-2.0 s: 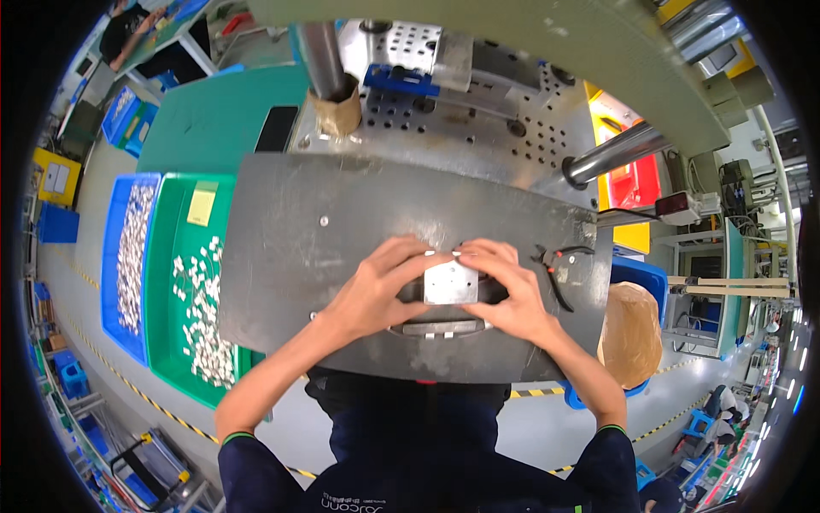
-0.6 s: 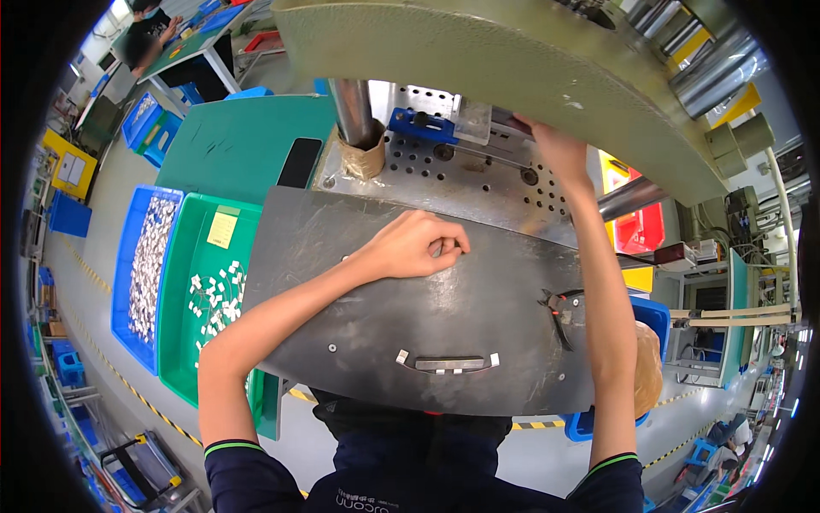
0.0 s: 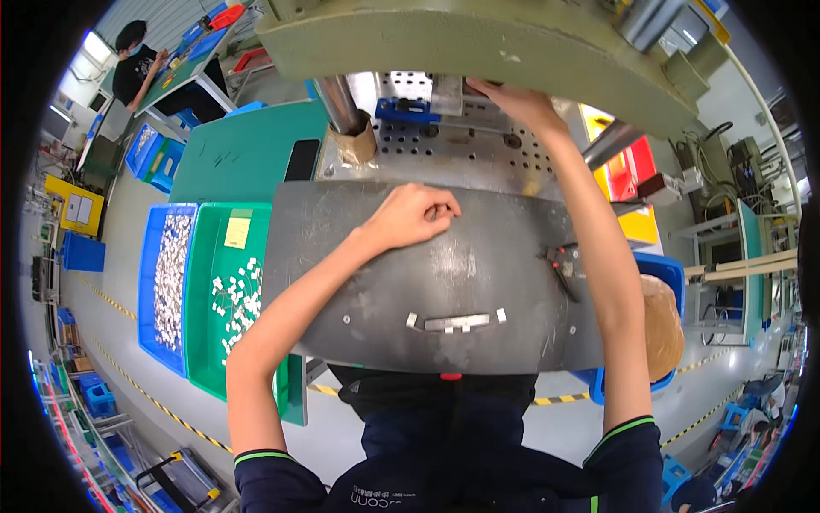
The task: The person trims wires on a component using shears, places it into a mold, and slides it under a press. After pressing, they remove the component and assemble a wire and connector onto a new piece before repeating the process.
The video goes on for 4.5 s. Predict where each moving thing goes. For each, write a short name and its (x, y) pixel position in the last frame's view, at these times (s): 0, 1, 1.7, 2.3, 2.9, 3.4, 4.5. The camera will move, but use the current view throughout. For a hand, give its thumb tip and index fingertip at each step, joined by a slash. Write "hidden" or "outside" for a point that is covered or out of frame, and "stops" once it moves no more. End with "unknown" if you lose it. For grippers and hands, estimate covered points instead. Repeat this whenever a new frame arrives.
short wire with white connectors: (486, 326) (486, 326) (486, 321) (444, 333) hidden hidden hidden
left hand: (445, 215)/(453, 210) (346, 363)/(344, 365) (441, 327)/(440, 322) (435, 348)/(435, 339) (158, 284)/(156, 277) (266, 275)/(258, 278) (227, 283)/(223, 274)
right hand: (470, 76)/(485, 63) (540, 373)/(535, 382) (477, 326)/(479, 322) (451, 334)/(452, 333) (450, 329)/(447, 321) stops

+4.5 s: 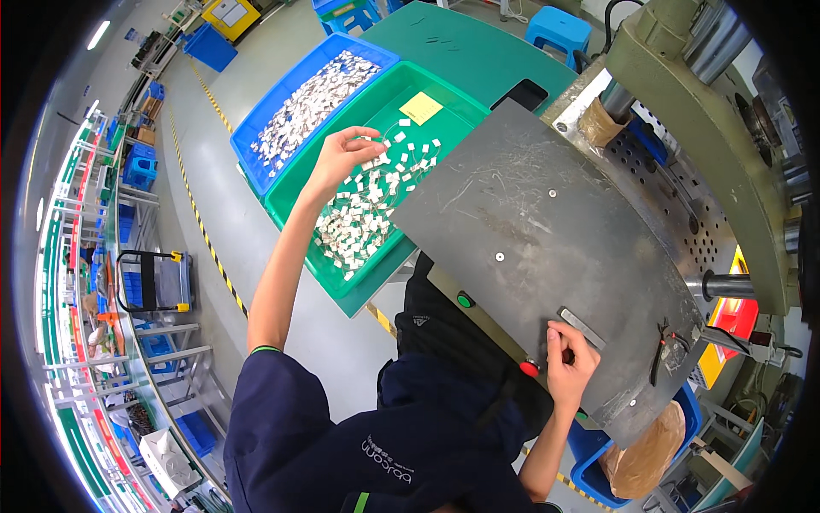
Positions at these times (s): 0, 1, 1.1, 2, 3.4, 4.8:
short wire with white connectors: (383, 147) (576, 312) (574, 316) (566, 350) (555, 330) (540, 345)
left hand: (379, 148)/(379, 138) (561, 311)/(565, 299) (561, 316)/(565, 303) (570, 319)/(580, 316) (569, 306)/(571, 299) (539, 343)/(547, 330)
right hand: (552, 329)/(551, 326) (589, 318)/(592, 302) (587, 323)/(591, 306) (579, 351)/(563, 343) (535, 344)/(543, 340) (536, 353)/(550, 340)

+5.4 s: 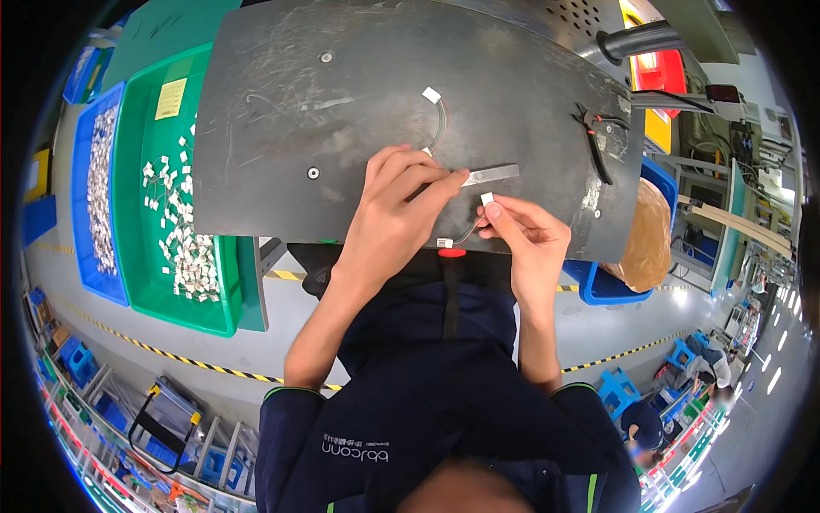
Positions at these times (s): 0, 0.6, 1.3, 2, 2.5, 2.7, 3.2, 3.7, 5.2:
narrow metal bar: (484, 176) (477, 172) (476, 169) (475, 164) (471, 165) (468, 169) (470, 176) (480, 62) (489, 60)
short wire with white connectors: (471, 230) (455, 221) (444, 221) (439, 197) (435, 201) (434, 209) (456, 179) (477, 69) (503, 47)
short wire with white connectors: (442, 123) (442, 123) (439, 130) (501, 170) (493, 169) (494, 174) hidden hidden (500, 75)
left hand: (446, 195)/(458, 179) (453, 197)/(450, 190) (453, 205)/(442, 203) (449, 186)/(442, 175) (448, 186)/(442, 176) (445, 190)/(438, 176) (459, 186)/(461, 168) (472, 75)/(473, 56) (463, 80)/(460, 71)
right hand: (486, 209)/(488, 191) (481, 195)/(498, 188) (432, 159)/(434, 145) (518, 180)/(513, 168) (514, 182)/(505, 173) (502, 178)/(499, 161) (484, 182)/(485, 167) (493, 79)/(494, 61) (497, 87)/(504, 79)

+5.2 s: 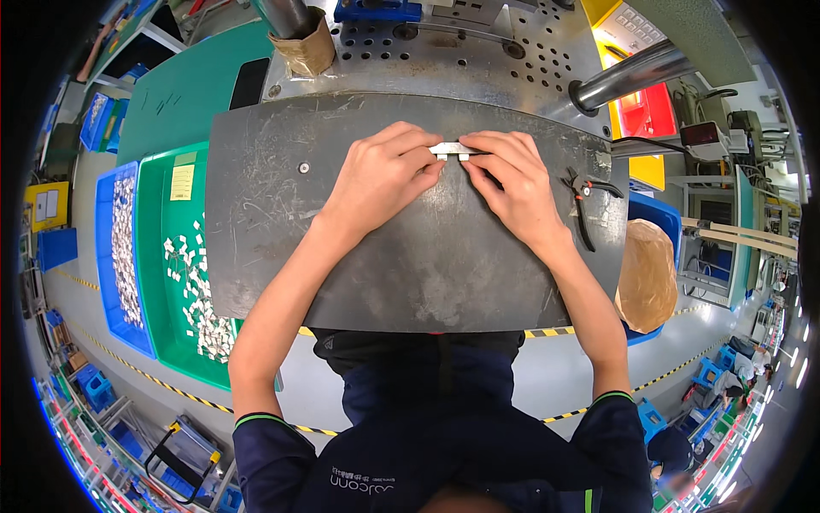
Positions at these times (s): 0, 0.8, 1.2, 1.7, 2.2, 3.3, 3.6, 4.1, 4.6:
steel mold top block: hidden hidden hidden outside (466, 232) (565, 146) stops
short wire with white connectors: (441, 159) (425, 162) (420, 160) (413, 157) stops
short wire with white connectors: (466, 159) (488, 160) (487, 157) stops
short wire with white connectors: hidden hidden hidden hidden (431, 214) (428, 203) (428, 191) (425, 190) (415, 203)
short wire with white connectors: hidden hidden hidden hidden hidden (475, 205) (478, 192) (474, 188) (505, 197)
left hand: (435, 166)/(431, 158) (431, 173)/(432, 150) (434, 156)/(440, 138) (423, 141)/(422, 114) (415, 259)/(421, 212) (414, 211)/(423, 182) (408, 195)/(424, 173) (411, 187)/(422, 165) (415, 192)/(428, 183)
right hand: (469, 167)/(473, 159) (481, 169)/(481, 128) (456, 141)/(463, 82) outside (455, 255)/(465, 196) (492, 208)/(489, 179) (486, 188)/(481, 169) (477, 185)/(471, 159) (506, 180)/(495, 192)

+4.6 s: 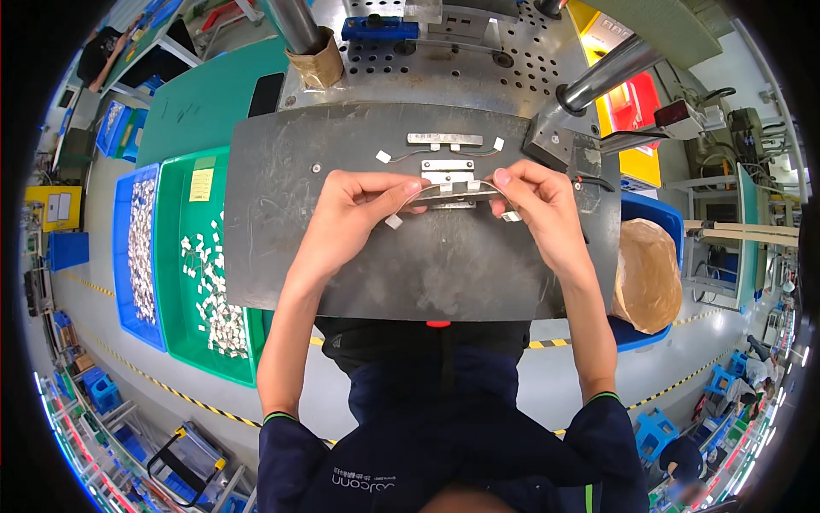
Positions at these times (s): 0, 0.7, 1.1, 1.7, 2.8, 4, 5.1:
steel mold top block: (551, 141) (551, 141) (551, 141) (551, 141) (551, 141) (551, 172) (553, 185)
narrow metal bar: (445, 139) (445, 139) (445, 141) (447, 179) (448, 180) hidden (447, 176)
narrow metal bar: (456, 198) (446, 240) stops
black and red shears: (580, 189) (580, 189) (580, 189) (580, 189) (580, 189) (595, 213) (637, 285)
short wire with white connectors: (409, 155) (409, 155) (429, 149) (419, 191) (427, 190) (405, 193) (405, 193)
short wire with white connectors: (479, 154) (479, 154) (461, 151) (477, 192) (466, 190) hidden hidden
short wire with white connectors: (413, 198) (406, 248) stops
short wire with white connectors: (496, 192) (478, 250) stops
left hand: (413, 188)/(426, 182) (413, 231)/(421, 215) (413, 150)/(424, 135) (427, 199)/(437, 178) (429, 193)/(440, 176) (518, 188)/(538, 148) (521, 205)/(529, 159)
right hand: (496, 176)/(487, 189) (485, 215)/(482, 199) (476, 150)/(464, 135) (475, 201)/(468, 182) (462, 195)/(461, 180) (583, 217)/(597, 215) (641, 278)/(632, 291)

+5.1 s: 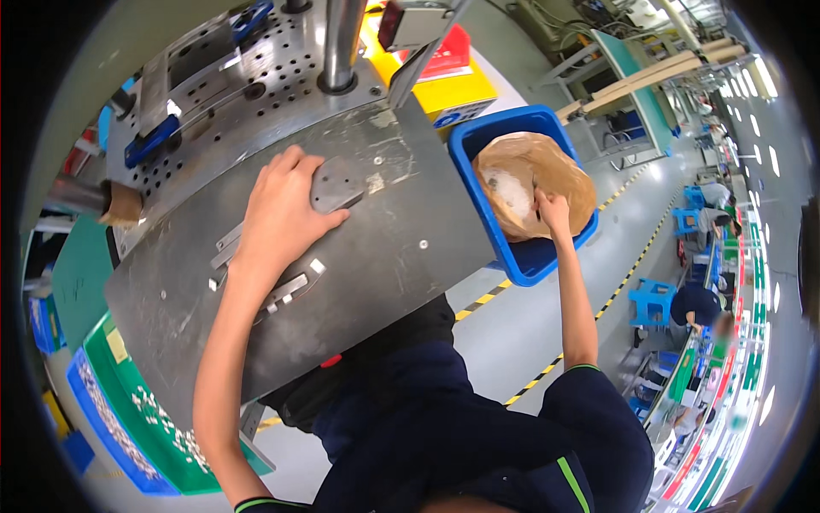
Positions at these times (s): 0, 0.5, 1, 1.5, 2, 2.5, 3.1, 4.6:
steel mold top block: (337, 185) (329, 213) (288, 290) (327, 301) (335, 352) (312, 341) (283, 331) (194, 88)
steel mold base plate: (231, 248) (231, 248) (231, 248) (231, 248) (231, 248) (231, 248) (231, 248) (216, 99)
black and red shears: (536, 199) (471, 216) (361, 284) (390, 301) (534, 182) (385, 196) (368, 201) (368, 201)
left hand: (338, 214)/(322, 166) (353, 235)/(317, 196) (336, 306)/(298, 258) (372, 321)/(334, 271) (357, 363)/(326, 326) (335, 356)/(310, 314) (314, 354)/(275, 319) (214, 83)/(204, 49)
right hand: (536, 189)/(535, 206) (479, 217)/(470, 248) (364, 302)/(376, 306) (397, 315)/(410, 322) (531, 185)/(530, 197) (400, 199)/(398, 191) (346, 337)/(310, 322) (224, 70)/(228, 41)

